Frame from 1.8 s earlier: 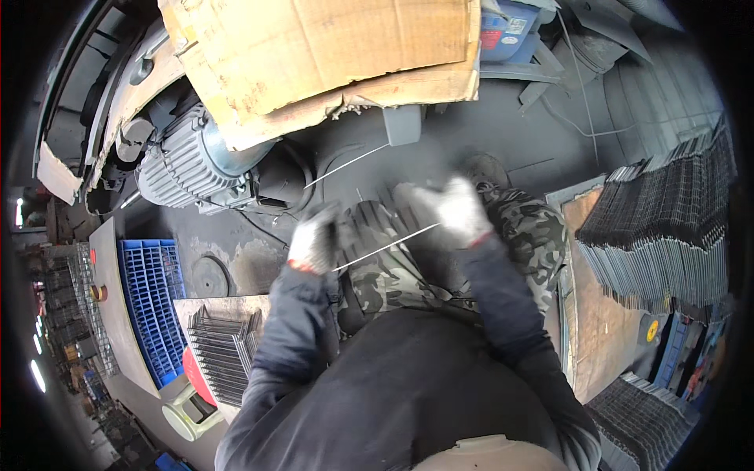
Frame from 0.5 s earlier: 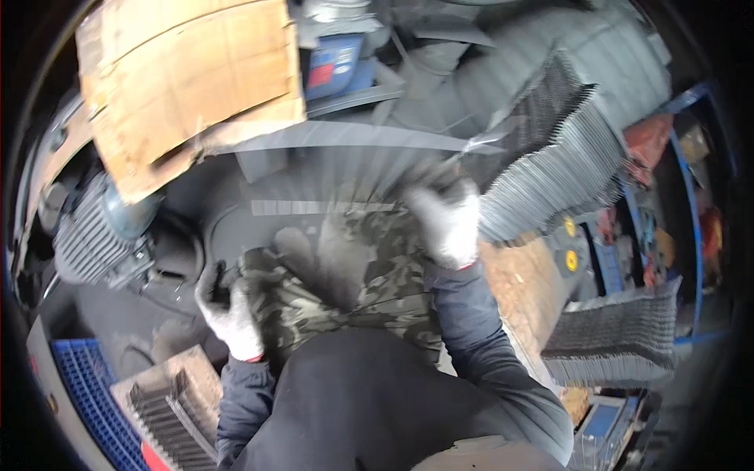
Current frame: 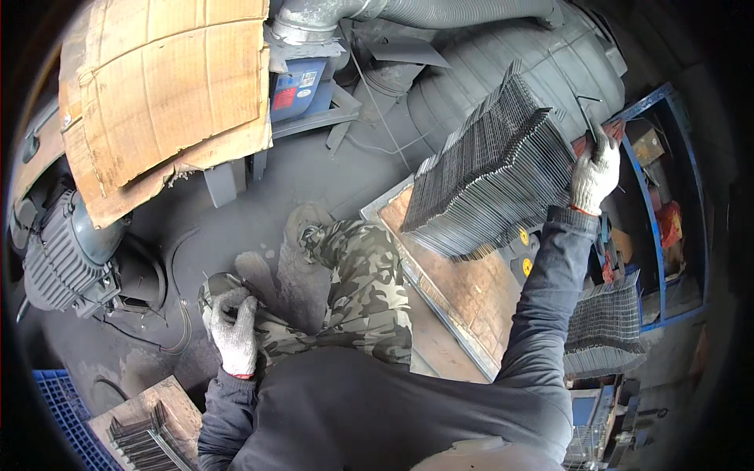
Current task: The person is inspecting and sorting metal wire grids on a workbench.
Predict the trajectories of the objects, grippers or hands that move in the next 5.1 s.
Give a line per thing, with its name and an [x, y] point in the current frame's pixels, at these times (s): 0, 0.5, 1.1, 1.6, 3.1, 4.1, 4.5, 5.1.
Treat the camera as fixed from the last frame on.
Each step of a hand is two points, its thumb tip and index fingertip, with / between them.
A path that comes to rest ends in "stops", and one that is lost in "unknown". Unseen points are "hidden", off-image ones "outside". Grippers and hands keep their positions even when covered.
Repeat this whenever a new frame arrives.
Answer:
metal wire grid: [588, 132] [554, 105] [548, 106] [540, 107] hidden hidden hidden hidden
metal wire grid: hidden hidden hidden hidden [167, 466] [193, 317] [248, 244] [244, 243]
left hand: [250, 301]/[245, 297] [244, 308]/[236, 305] [262, 305]/[260, 304] [265, 306]/[262, 305] [127, 457]/[118, 454] [174, 320]/[162, 289] [219, 254]/[212, 256] [214, 247]/[211, 249]
right hand: [593, 139]/[594, 121] [574, 120]/[570, 106] [571, 133]/[574, 125] [564, 130]/[567, 127] [280, 286]/[284, 283] [199, 311]/[187, 291] [279, 220]/[280, 213] [270, 219]/[270, 212]

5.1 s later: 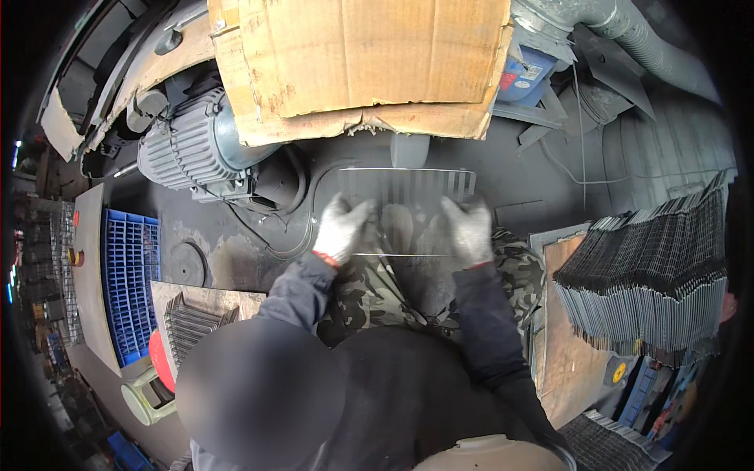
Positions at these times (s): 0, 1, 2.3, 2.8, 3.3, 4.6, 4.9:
metal wire grid: [405, 212] [375, 217] [360, 215] [383, 213] [348, 259] [432, 223] [422, 210]
left hand: [372, 202]/[367, 200] [343, 211]/[340, 212] [328, 207]/[329, 209] [348, 205]/[349, 205] [307, 256]/[301, 249] [402, 208]/[397, 207] [391, 194]/[387, 193]
right hand: [442, 201]/[445, 193] [411, 199]/[418, 190] [401, 212]/[406, 216] [426, 217]/[429, 218] [391, 233]/[430, 198] [474, 214]/[474, 205] [463, 205]/[465, 195]

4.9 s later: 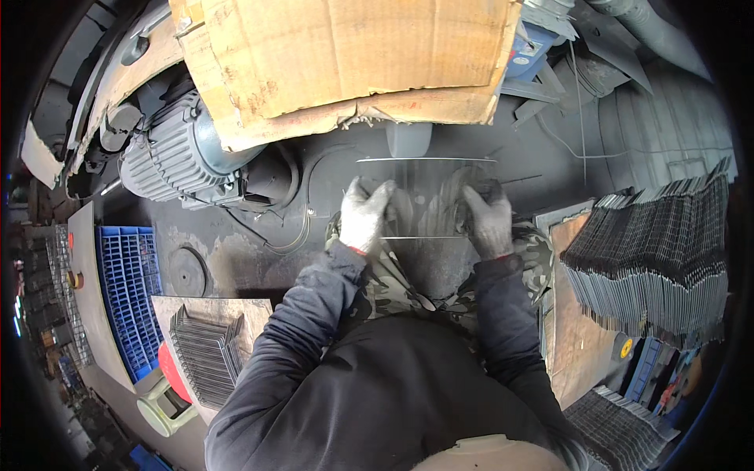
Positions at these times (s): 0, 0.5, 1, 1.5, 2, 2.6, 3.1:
metal wire grid: [424, 198] [428, 197] [427, 196] [435, 197] [421, 199] [442, 199] [397, 197]
left hand: [390, 183]/[386, 182] [398, 184]/[390, 184] [396, 182]/[388, 183] [399, 182]/[392, 187] [383, 183]/[374, 188] [405, 187]/[403, 185] [357, 190]/[360, 188]
right hand: [466, 190]/[468, 178] [472, 186]/[473, 183] [473, 185]/[474, 179] [476, 177]/[474, 174] [468, 203]/[465, 198] [499, 198]/[489, 196] [444, 195]/[446, 212]

